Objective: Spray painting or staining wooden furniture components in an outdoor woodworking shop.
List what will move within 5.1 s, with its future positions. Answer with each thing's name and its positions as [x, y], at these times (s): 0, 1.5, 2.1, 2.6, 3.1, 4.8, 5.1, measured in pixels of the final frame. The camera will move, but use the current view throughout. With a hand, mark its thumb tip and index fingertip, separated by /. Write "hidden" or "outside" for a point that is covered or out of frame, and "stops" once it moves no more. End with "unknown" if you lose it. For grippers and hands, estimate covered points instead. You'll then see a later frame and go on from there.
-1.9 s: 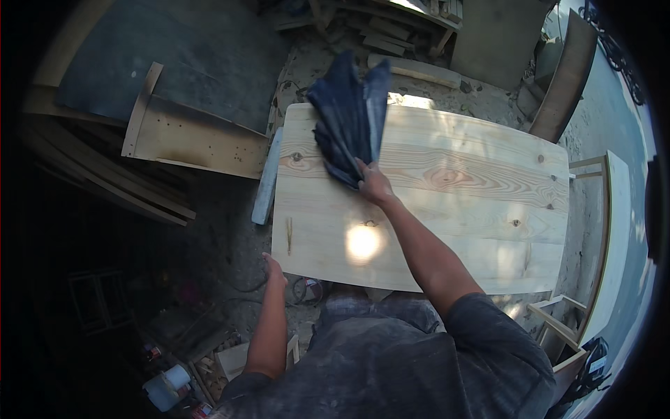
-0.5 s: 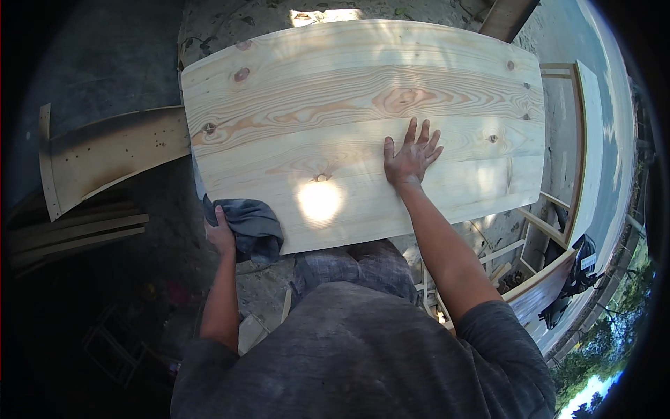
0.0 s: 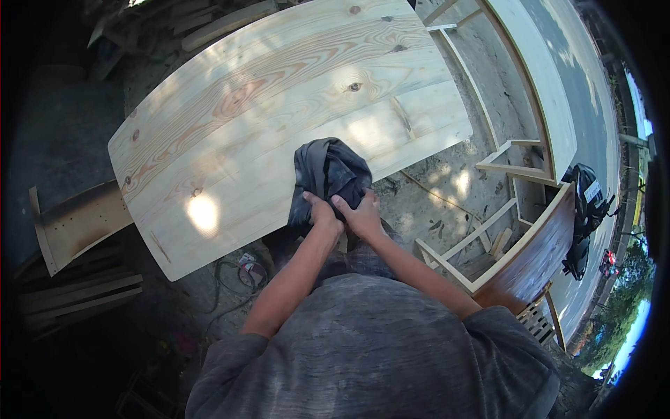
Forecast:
dark blue cloth rag: [331, 178] outside [153, 96] [185, 141] [440, 160] [217, 263] [194, 371]
left hand: [302, 194]/[325, 208] [284, 93]/[250, 102] [182, 173]/[172, 174] [227, 280]/[225, 282] [173, 277]/[185, 280] [242, 359]/[247, 352] [211, 380]/[215, 364]
right hand: [335, 201]/[369, 190] outside [130, 127]/[132, 105] [206, 149]/[187, 137] [420, 124]/[447, 129] [210, 259]/[212, 248] [191, 366]/[189, 357]

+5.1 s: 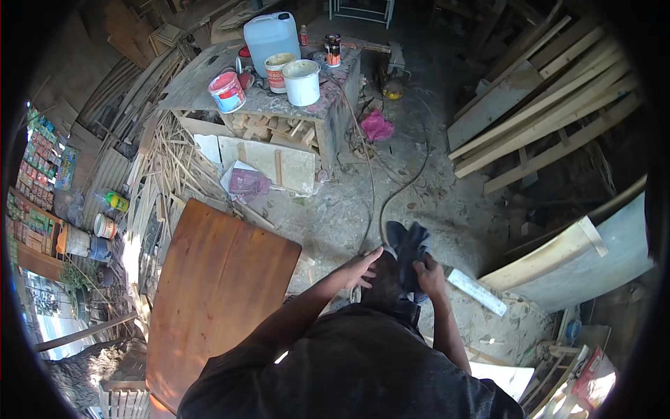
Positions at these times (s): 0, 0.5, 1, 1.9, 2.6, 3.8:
dark blue cloth rag: [410, 255] [335, 163] [264, 115] [252, 116] [245, 117] hidden
paint spray gun with cup and air hose: hidden [317, 69] [317, 69] [332, 69] [399, 65] [466, 328]
left hand: [379, 247]/[377, 258] [329, 147]/[333, 151] [262, 93]/[259, 108] [265, 113]/[256, 114] [272, 145]/[264, 150] [424, 157]/[417, 160]
right hand: [417, 263]/[421, 262] [412, 151]/[411, 146] [360, 95]/[362, 95] [333, 85]/[335, 87] [390, 90]/[388, 95] [448, 299]/[440, 304]

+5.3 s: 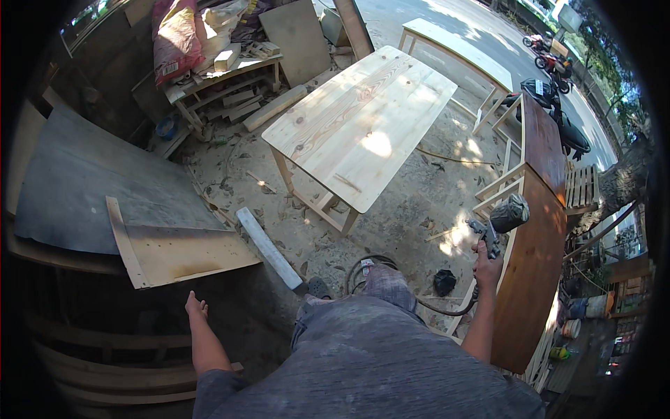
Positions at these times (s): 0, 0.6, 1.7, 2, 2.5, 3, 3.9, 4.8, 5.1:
paint spray gun with cup and air hose: [497, 225] [508, 234] [478, 221] [491, 220] [496, 285] [409, 346] [364, 267] [320, 278] [321, 280]
stained plywood shield board: [183, 253] [179, 252] [211, 198] [266, 220] [290, 233] [308, 223] [313, 230] [311, 219] [307, 217]
left hand: [190, 290]/[193, 298] [169, 268]/[175, 272] [152, 206]/[161, 212] [177, 216]/[188, 222] [213, 218]/[227, 228] [239, 213]/[251, 223] [244, 208]/[258, 216] [252, 212]/[265, 222] [252, 211]/[265, 224]
right hand: [482, 240]/[476, 250] [491, 246]/[485, 258] [465, 234]/[461, 244] [477, 235]/[474, 242] [473, 298]/[469, 304] [381, 354]/[375, 358] [336, 281]/[337, 287] [296, 294]/[301, 300] [297, 297]/[301, 306]

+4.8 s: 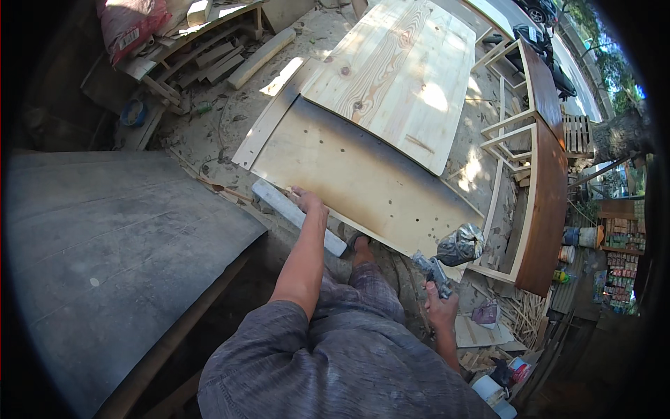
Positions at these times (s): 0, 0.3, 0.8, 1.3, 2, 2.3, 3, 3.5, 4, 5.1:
paint spray gun with cup and air hose: [447, 259] [456, 263] [459, 245] [446, 217] [467, 232] [438, 200] [458, 226] [381, 152] [332, 114] [410, 177]
stained plywood shield board: [356, 180] [358, 181] [363, 183] [370, 195] [371, 194] [371, 196] [369, 194] [363, 190] stops
left hand: [294, 187]/[308, 195] [302, 189]/[316, 199] [298, 188]/[309, 195] [290, 185]/[305, 180] [292, 189]/[307, 183] [290, 189]/[305, 184] [289, 189]/[304, 183] [290, 193]/[306, 188] [295, 193]/[315, 199] [288, 200]/[303, 199]
right hand: [430, 283]/[427, 285] [439, 287]/[434, 292] [434, 261]/[424, 265] [426, 223]/[417, 228] [445, 235]/[439, 240] [416, 214]/[407, 219] [433, 230]/[431, 234] [359, 169]/[359, 175] [313, 138]/[318, 141] [386, 193]/[387, 199]

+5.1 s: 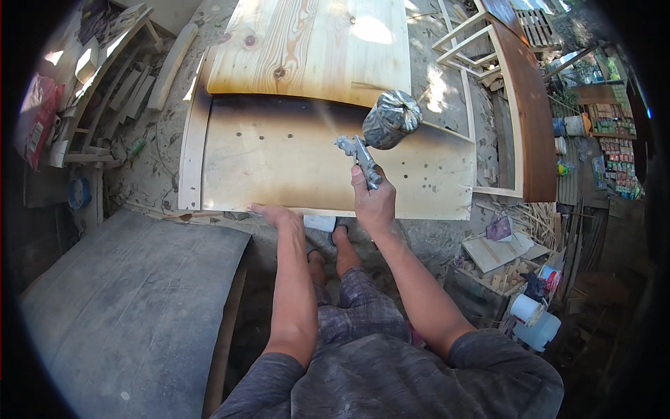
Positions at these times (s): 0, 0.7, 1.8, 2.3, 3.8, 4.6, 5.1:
paint spray gun with cup and air hose: [378, 136] [411, 152] [470, 208] [521, 234] [519, 2] outside outside
stained plywood shield board: [327, 157] [336, 162] [309, 183] hidden [408, 141] [396, 95] [408, 77]
left hand: [253, 205]/[270, 194] [249, 199]/[264, 181] [274, 231]/[260, 223] unknown
right hand: [356, 169]/[360, 171] [386, 178]/[383, 183] [453, 242]/[441, 243] [512, 259]/[501, 257] [528, 18]/[519, 26] outside outside/[496, 5]

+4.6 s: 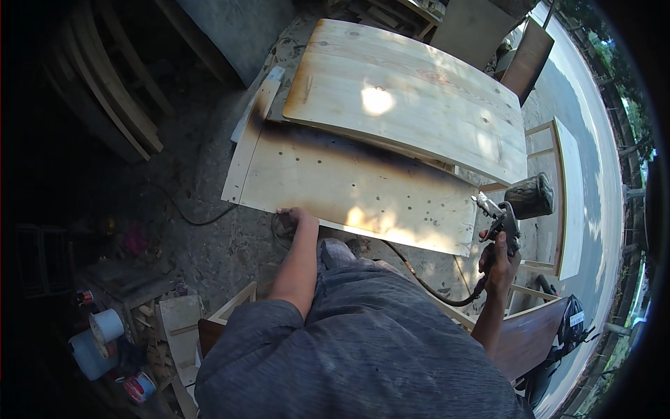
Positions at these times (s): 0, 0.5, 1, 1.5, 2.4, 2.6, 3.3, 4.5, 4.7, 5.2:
paint spray gun with cup and air hose: [516, 209] [495, 198] [470, 193] [488, 204] [464, 188] [487, 204] [359, 132] [318, 109] [308, 115] [332, 119]
stained plywood shield board: [351, 186] [365, 184] [373, 186] [383, 192] [385, 194] [383, 194] [379, 191] stops
left hand: [296, 205]/[287, 213] [304, 207]/[306, 211] [313, 205]/[318, 204] [312, 197]/[322, 193] [311, 198]/[323, 188] [308, 202]/[321, 193] [337, 216]/[330, 196] [315, 211]/[334, 198] [313, 207]/[333, 198] [314, 202]/[335, 205]
right hand: [505, 230]/[489, 233] [486, 223]/[472, 228] [455, 212]/[445, 218] [470, 209]/[461, 216] [443, 198]/[439, 208] [466, 207]/[460, 216] [352, 158]/[357, 165] [305, 140]/[313, 144] [299, 144]/[307, 147] [321, 148]/[329, 151]

